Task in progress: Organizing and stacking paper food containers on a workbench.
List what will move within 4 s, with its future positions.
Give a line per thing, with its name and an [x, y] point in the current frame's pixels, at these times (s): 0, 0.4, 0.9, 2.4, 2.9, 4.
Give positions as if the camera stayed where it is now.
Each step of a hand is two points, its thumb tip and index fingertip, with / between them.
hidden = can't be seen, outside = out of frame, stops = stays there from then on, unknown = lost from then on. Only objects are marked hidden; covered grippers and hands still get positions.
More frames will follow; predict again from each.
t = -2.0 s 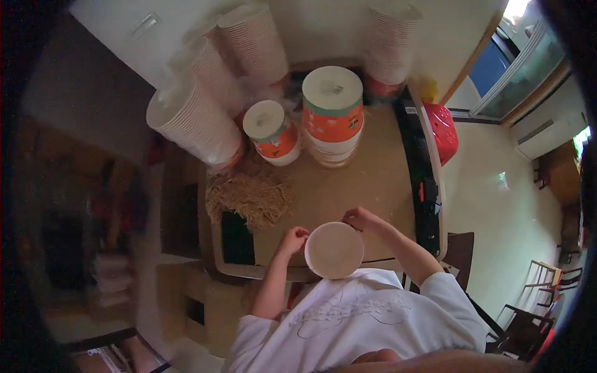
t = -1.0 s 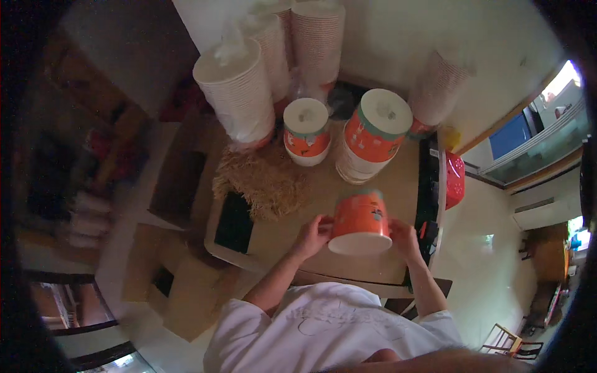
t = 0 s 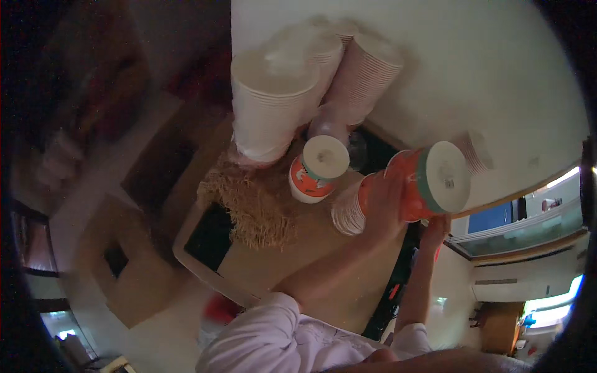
orange paper bucket with green band: [429, 182] [420, 186] [411, 191] [401, 192] [393, 194] [385, 187]
left hand: [404, 203]/[404, 171] [405, 222]/[399, 188] [397, 232]/[392, 201] [392, 236]/[389, 204] [370, 238]/[368, 210] [353, 205]/[362, 187]
right hand: [441, 214]/[442, 206] [431, 214]/[432, 208] [422, 218]/[422, 212] [415, 218]/[419, 207] [403, 224]/[404, 217] [404, 222]/[412, 208]

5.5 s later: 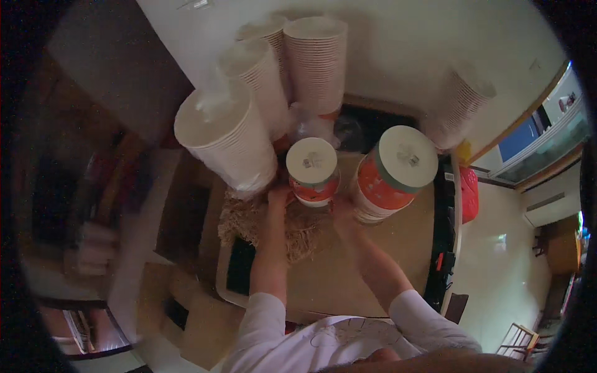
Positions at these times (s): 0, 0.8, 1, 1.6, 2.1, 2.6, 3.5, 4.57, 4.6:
orange paper bucket with green band: [312, 169] [310, 169] [316, 169] [315, 165] [312, 159] [310, 153] [354, 268] [366, 275] [366, 275]
piece of brown twine: hidden hidden hidden hidden hidden hidden [268, 239] [335, 302] [345, 307]
left hand: [293, 192]/[292, 194] [290, 184]/[291, 185] [296, 185]/[296, 186] [292, 179]/[293, 184] [290, 180]/[287, 173] [282, 177]/[280, 171] [272, 239]/[270, 237] [343, 315]/[341, 315] [351, 322]/[349, 321]
right hand: [333, 196]/[336, 198] [331, 196]/[334, 198] [333, 200]/[338, 198] [337, 197]/[338, 196] [336, 191]/[337, 194] [332, 189]/[332, 193] [373, 294]/[373, 290] [369, 308]/[364, 307] [363, 310]/[357, 309]

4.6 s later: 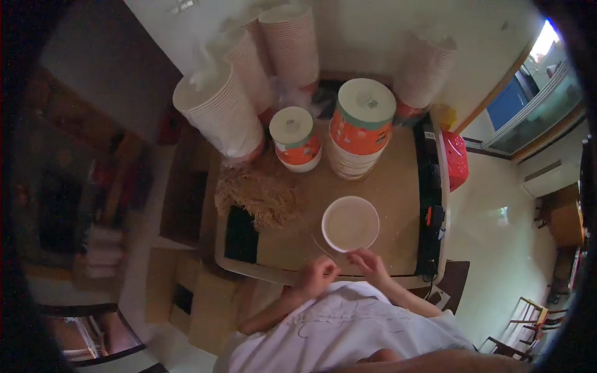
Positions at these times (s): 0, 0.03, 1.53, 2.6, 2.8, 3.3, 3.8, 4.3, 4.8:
orange paper bucket with green band: [351, 224] [351, 224] [351, 224] [360, 248] stops
piece of brown twine: [323, 251] [333, 257] [368, 257] [346, 228] [347, 227] [353, 261] [350, 253] [350, 250] [348, 248]
left hand: [332, 265]/[329, 265] [340, 272]/[338, 271] [359, 266]/[357, 263] [342, 229]/[343, 223] [341, 222]/[344, 221] [350, 261]/[354, 256] [349, 253]/[348, 252] [347, 250]/[346, 249] [345, 246]/[343, 248]
right hand: [357, 257]/[352, 257] [351, 259]/[346, 259] [377, 246]/[374, 249] [349, 233]/[348, 231] [348, 232]/[347, 231] [355, 263]/[350, 266] [356, 256]/[353, 261] [355, 251]/[355, 253] [351, 251]/[352, 251]

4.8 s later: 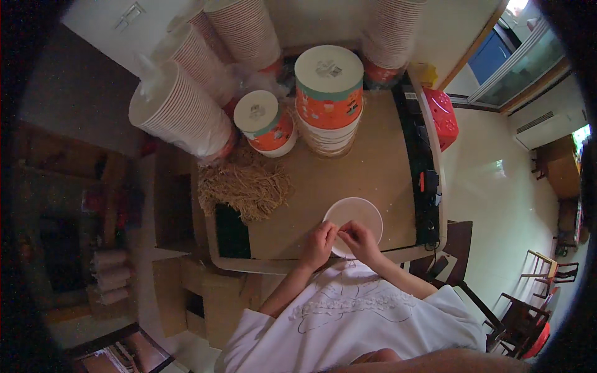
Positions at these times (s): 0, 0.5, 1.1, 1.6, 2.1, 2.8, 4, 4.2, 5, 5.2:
orange paper bucket with green band: [353, 227] [353, 227] [351, 228] [351, 228] [353, 228] [355, 228] [348, 238] [352, 240] stops
piece of brown twine: [339, 231] [339, 230] [330, 210] [330, 211] [332, 211] [330, 210] [338, 206] [342, 206] stops
left hand: [334, 230]/[333, 232] [335, 228]/[334, 228] [326, 206]/[334, 201] [327, 208]/[334, 203] [327, 210]/[333, 205] [329, 200]/[329, 199] [335, 212]/[335, 208] [340, 215]/[340, 209] [345, 204]/[348, 208] [346, 204]/[347, 207]
right hand: [342, 234]/[343, 234] [344, 229]/[344, 233] [340, 211]/[335, 211] [338, 211]/[334, 210] [338, 211]/[334, 210] [339, 217]/[335, 214] [342, 202]/[342, 204] [343, 202]/[344, 203] [354, 209]/[352, 207] [354, 208]/[353, 206]

